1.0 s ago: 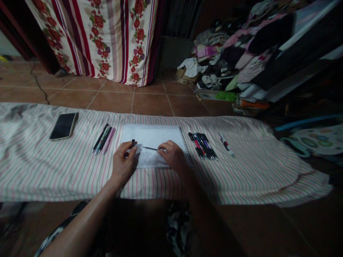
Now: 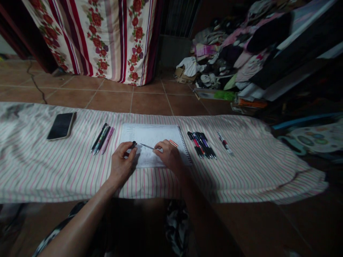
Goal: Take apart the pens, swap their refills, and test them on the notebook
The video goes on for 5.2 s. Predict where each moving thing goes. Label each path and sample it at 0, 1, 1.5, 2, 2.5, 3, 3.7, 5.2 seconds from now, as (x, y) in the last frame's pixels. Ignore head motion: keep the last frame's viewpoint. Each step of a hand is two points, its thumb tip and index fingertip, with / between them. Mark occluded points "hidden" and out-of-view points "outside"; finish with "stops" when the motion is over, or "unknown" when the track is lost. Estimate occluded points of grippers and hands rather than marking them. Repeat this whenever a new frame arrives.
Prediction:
black pen barrel: (131, 148) (138, 146) (142, 150) (147, 153) (148, 152) (147, 153) (140, 153) (133, 146)
thin pen refill: (151, 148) (159, 136) (163, 136) (162, 136) (164, 134) (163, 135) (162, 137) (153, 143)
left hand: (136, 149)/(136, 146) (142, 148)/(143, 146) (145, 152)/(148, 147) (153, 153)/(153, 151) (154, 154)/(154, 153) (154, 154)/(154, 153) (143, 145)/(146, 145) (135, 148)/(137, 143)
right hand: (155, 150)/(155, 150) (159, 141)/(159, 139) (160, 140)/(161, 141) (159, 140)/(161, 140) (161, 137)/(162, 138) (160, 138)/(160, 139) (159, 139)/(159, 139) (159, 142)/(158, 143)

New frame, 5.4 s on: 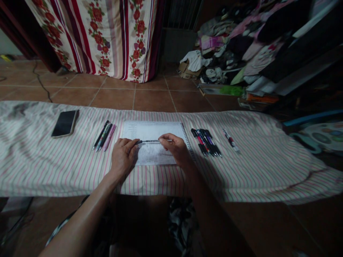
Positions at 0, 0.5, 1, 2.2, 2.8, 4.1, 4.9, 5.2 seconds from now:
black pen barrel: (135, 143) (140, 145) (141, 145) (143, 147) (142, 146) (151, 134) (140, 138) (140, 138)
left hand: (137, 146)/(139, 140) (142, 148)/(143, 142) (143, 148)/(144, 142) (146, 150)/(147, 145) (144, 148)/(145, 144) (157, 147)/(160, 144) (144, 137)/(144, 137) (142, 137)/(143, 138)
right hand: (161, 140)/(160, 141) (156, 142)/(156, 143) (157, 143)/(157, 144) (154, 145)/(154, 147) (154, 142)/(153, 139) (165, 135)/(160, 140) (156, 139)/(153, 142) (155, 140)/(155, 141)

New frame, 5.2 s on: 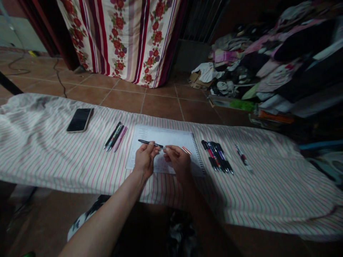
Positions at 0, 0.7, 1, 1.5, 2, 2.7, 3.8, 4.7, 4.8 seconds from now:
black pen barrel: (151, 143) (152, 143) (153, 144) (154, 144) (153, 144) (151, 143) (157, 138) (161, 147) (158, 147)
left hand: (153, 143)/(154, 144) (158, 142)/(156, 145) (159, 143)/(156, 147) (158, 144)/(156, 147) (157, 145)/(156, 147) (155, 143)/(154, 146) (155, 137)/(158, 137) (159, 146)/(164, 146) (157, 147)/(161, 146)
right hand: (166, 147)/(165, 148) (166, 148)/(165, 153) (166, 149)/(164, 153) (165, 150)/(165, 154) (165, 150)/(165, 156) (164, 149)/(163, 153) (171, 147)/(151, 152) (195, 146)/(174, 143) (200, 142)/(183, 140)

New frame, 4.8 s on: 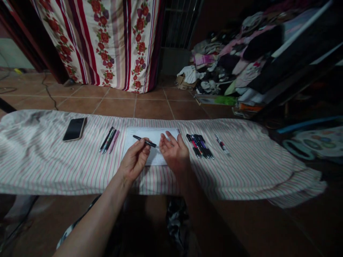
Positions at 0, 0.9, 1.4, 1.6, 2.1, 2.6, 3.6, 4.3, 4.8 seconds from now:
black pen barrel: (145, 141) (135, 143) (132, 141) (132, 141) (135, 142) (136, 142) (136, 141) (137, 142) (138, 144)
copper-orange pen top: (172, 143) (172, 141) (158, 142) (158, 142) (155, 143) (153, 143) (152, 143) (153, 144) (154, 147)
left hand: (144, 142)/(146, 140) (134, 144)/(136, 141) (132, 142)/(133, 140) (133, 142)/(134, 141) (136, 143)/(137, 141) (137, 143)/(137, 141) (138, 142)/(138, 140) (139, 143)/(140, 141) (141, 145)/(143, 144)
right hand: (178, 133)/(167, 134) (169, 143)/(169, 141) (161, 141)/(160, 138) (160, 142)/(161, 139) (159, 142)/(159, 139) (157, 142)/(157, 139) (154, 143)/(155, 142) (153, 143)/(154, 143) (154, 144)/(154, 148)

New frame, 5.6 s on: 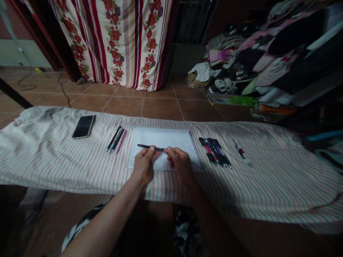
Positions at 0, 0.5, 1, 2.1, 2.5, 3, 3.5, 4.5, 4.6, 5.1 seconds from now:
black pen barrel: (150, 148) (152, 147) (153, 155) (158, 151) (156, 151) (157, 155) (155, 154) (153, 146) stops
copper-orange pen top: (167, 151) (168, 149) (165, 156) (174, 153) (172, 154) (173, 158) (171, 156) (168, 151) stops
left hand: (154, 147)/(154, 150) (153, 148)/(149, 139) (159, 160)/(160, 156) (167, 154)/(166, 156) (164, 154)/(163, 156) (167, 160)/(165, 162) (163, 157)/(162, 160) (154, 143)/(153, 149) (154, 143)/(155, 148) (153, 144)/(154, 146)
right hand: (167, 147)/(165, 154) (169, 149)/(168, 149) (165, 157)/(161, 155) (176, 149)/(173, 159) (174, 153)/(172, 157) (174, 154)/(175, 164) (172, 156)/(170, 158) (168, 150)/(166, 153) (168, 149)/(166, 157) (167, 148)/(168, 147)

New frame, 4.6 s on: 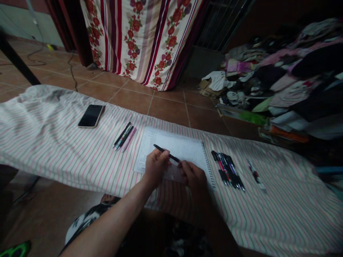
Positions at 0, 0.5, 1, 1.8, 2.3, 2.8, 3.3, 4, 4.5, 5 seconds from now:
black pen barrel: (166, 153) (165, 151) (167, 153) (165, 150) (167, 152) (166, 151) (169, 156) (170, 159) stops
copper-orange pen top: (182, 163) (180, 161) (179, 162) (178, 160) (178, 162) (179, 157) (185, 156) (182, 155) stops
left hand: (170, 151)/(168, 155) (169, 151)/(168, 153) (170, 152)/(170, 155) (167, 149)/(167, 153) (169, 151)/(168, 154) (171, 151)/(170, 152) (175, 159)/(175, 155) (169, 163)/(167, 161) (169, 163)/(168, 166) (166, 162)/(165, 167)
right hand: (183, 160)/(178, 166) (182, 159)/(180, 156) (182, 157)/(177, 163) (180, 156)/(175, 163) (177, 159)/(175, 164) (179, 156)/(177, 157) (185, 154)/(183, 153) (187, 153)/(182, 153) (188, 154)/(182, 158) (186, 156)/(180, 155)

